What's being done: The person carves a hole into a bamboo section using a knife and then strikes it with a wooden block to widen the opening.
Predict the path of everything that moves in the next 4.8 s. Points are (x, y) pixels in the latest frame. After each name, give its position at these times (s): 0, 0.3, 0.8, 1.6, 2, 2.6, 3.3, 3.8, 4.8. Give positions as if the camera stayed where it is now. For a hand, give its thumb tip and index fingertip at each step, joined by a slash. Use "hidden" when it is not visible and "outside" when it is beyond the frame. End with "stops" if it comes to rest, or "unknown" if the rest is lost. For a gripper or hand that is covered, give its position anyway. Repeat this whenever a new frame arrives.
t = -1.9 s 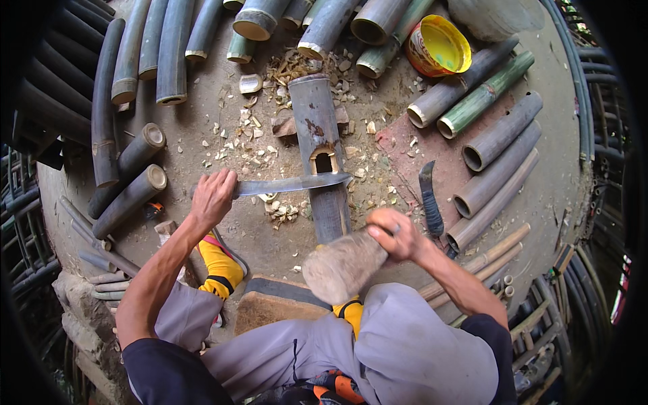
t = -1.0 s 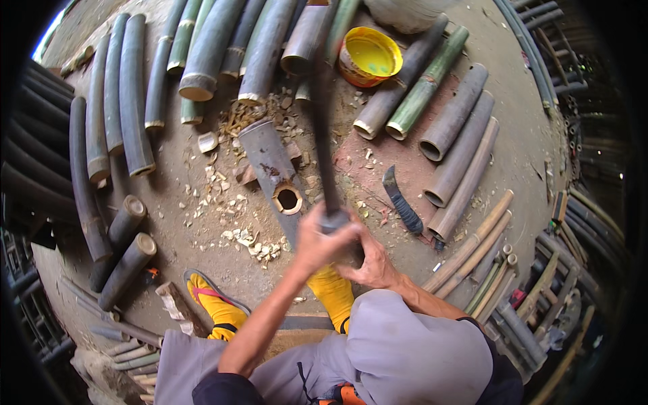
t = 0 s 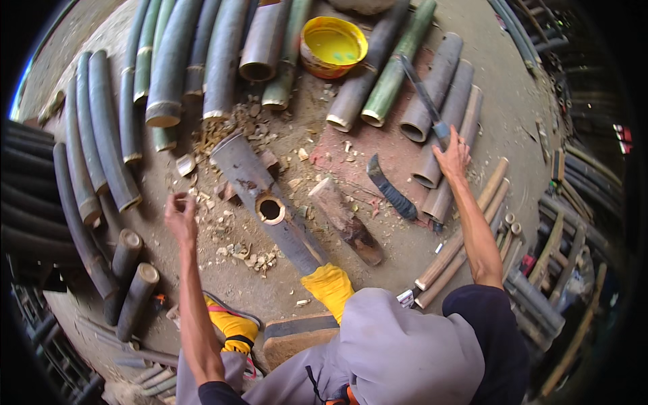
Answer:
curved knife with black wrapped handle: (389, 190) (389, 190) (389, 190) (389, 190) (383, 185) (369, 57) (324, 247) (376, 60) (301, 243)
small bamboo chip: (181, 202) (190, 170) (308, 224) hidden hidden hidden hidden hidden hidden
left hand: (191, 197)/(185, 195) (190, 180)/(184, 160) (311, 227)/(298, 191) (206, 185)/(203, 170) (251, 209)/(223, 203) (271, 220)/(255, 213) (267, 237)/(262, 229) (265, 234)/(260, 226) (269, 235)/(266, 228)
right hand: (433, 147)/(451, 124) (433, 157)/(441, 140) (326, 229)/(327, 203) (416, 255)/(423, 241) (388, 206)/(395, 185) (366, 63)/(367, 50) (332, 248)/(327, 249) (378, 58)/(372, 64) (309, 244)/(308, 241)

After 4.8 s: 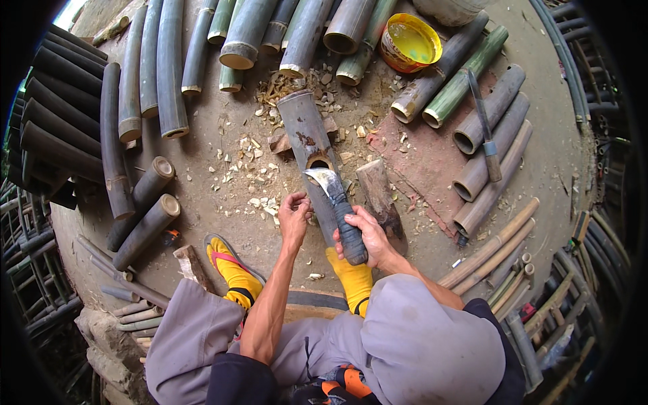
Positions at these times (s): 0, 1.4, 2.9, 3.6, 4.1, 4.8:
curved knife with black wrapped handle: (342, 211) (370, 215) (352, 175) (350, 205) (351, 169) (343, 180)
left hand: (307, 200)/(304, 193) (349, 225)/(356, 200) (344, 172)/(360, 172) (345, 197)/(356, 208) (338, 167)/(353, 162) (334, 233)/(321, 215)
right hand: (348, 215)/(347, 212) (370, 233)/(369, 195) (375, 187)/(354, 167) (360, 222)/(351, 204) (366, 175)/(349, 159) (338, 214)/(321, 191)

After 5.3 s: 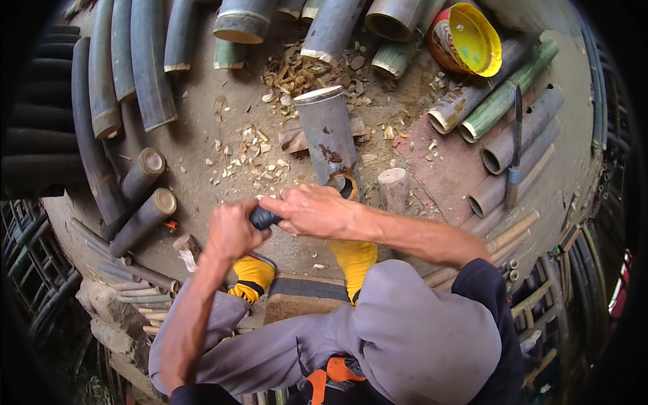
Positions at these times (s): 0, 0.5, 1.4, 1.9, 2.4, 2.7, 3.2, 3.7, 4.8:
curved knife with black wrapped handle: (283, 211) (291, 228) (286, 212) (339, 254) (303, 188) (289, 195) (336, 250) (309, 168) (381, 190)
left hand: (266, 225)/(262, 210) (271, 241)/(269, 226) (248, 215)/(252, 204) (344, 272)/(333, 260) (268, 184)/(270, 179) (258, 190)/(260, 183) (339, 268)/(327, 254) (268, 169)/(268, 162) (367, 179)/(378, 177)
right hand: (287, 219)/(278, 203) (295, 236)/(285, 221) (283, 230)/(274, 197) (341, 257)/(345, 254) (302, 199)/(297, 168) (286, 209)/(282, 179) (337, 252)/(341, 248) (301, 184)/(299, 161) (413, 203)/(410, 181)

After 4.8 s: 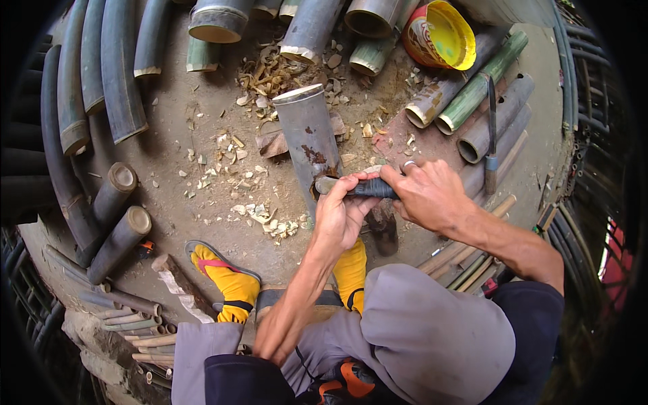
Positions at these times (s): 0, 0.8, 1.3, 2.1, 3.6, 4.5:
curved knife with black wrapped handle: (364, 187) (365, 216) (365, 204) (356, 189) (274, 185) (281, 230)
left hand: (349, 177)/(361, 175) (356, 206)/(366, 210) (371, 202)/(373, 207) (370, 242)/(357, 211) (238, 186)/(237, 178) (270, 255)/(262, 239)
right hand: (398, 197)/(394, 176) (388, 231)/(383, 212) (382, 226)/(382, 205) (372, 234)/(380, 187) (284, 188)/(279, 174) (287, 233)/(277, 230)

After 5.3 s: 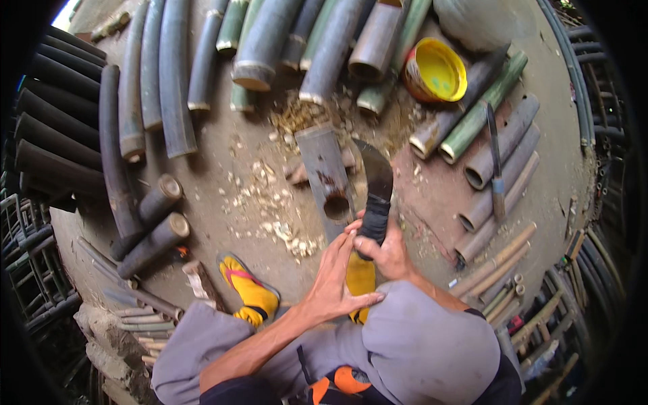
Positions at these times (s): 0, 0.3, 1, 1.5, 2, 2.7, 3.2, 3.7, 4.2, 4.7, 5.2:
curved knife with black wrapped handle: (378, 200) (369, 238) (374, 208) (366, 248) (368, 219) (364, 225) (297, 243) (296, 236) (289, 237) (285, 229) (347, 267)
left hand: (376, 290)/(356, 233) (372, 226)/(367, 233) (362, 199)/(372, 187) (362, 236)/(369, 245) (371, 209)/(379, 212) (392, 257)/(378, 224) (291, 260)/(284, 249) (283, 247)/(279, 238) (273, 251)/(271, 242) (263, 238)/(267, 225) (352, 284)/(339, 275)
right hand: (358, 239)/(360, 214) (373, 256)/(377, 233) (390, 189)/(383, 181) (379, 268)/(375, 246) (388, 232)/(384, 216) (369, 256)/(372, 226) (298, 250)/(291, 241) (301, 239)/(290, 226) (296, 240)/(277, 222) (290, 240)/(284, 224) (346, 270)/(345, 267)

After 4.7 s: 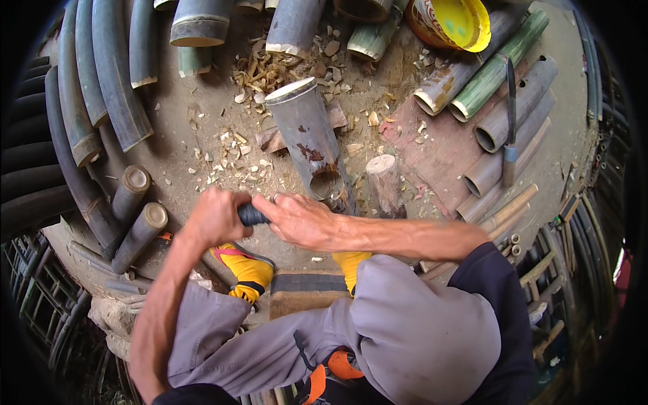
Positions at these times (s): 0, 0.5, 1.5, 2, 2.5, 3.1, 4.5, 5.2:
curved knife with black wrapped handle: (267, 212) (342, 240) (370, 187) (374, 194) (360, 191) (363, 221) (438, 172) (450, 223)
long gray bamboo tube: (298, 21) (298, 21) (298, 21) (298, 21) (298, 21) (298, 21) (298, 21) (359, 86)
left hand: (244, 227)/(246, 208) (349, 258)/(334, 247) (374, 275)/(353, 230) (370, 177)/(379, 179) (334, 188)/(344, 171) (361, 208)/(373, 219) (295, 67)/(243, 50) (304, 167)/(290, 112)
right hand: (275, 224)/(265, 207) (341, 246)/(340, 241) (363, 229)/(365, 194) (405, 216)/(397, 184) (364, 193)/(358, 176) (384, 247)/(365, 209) (426, 185)/(443, 178) (354, 233)/(366, 169)

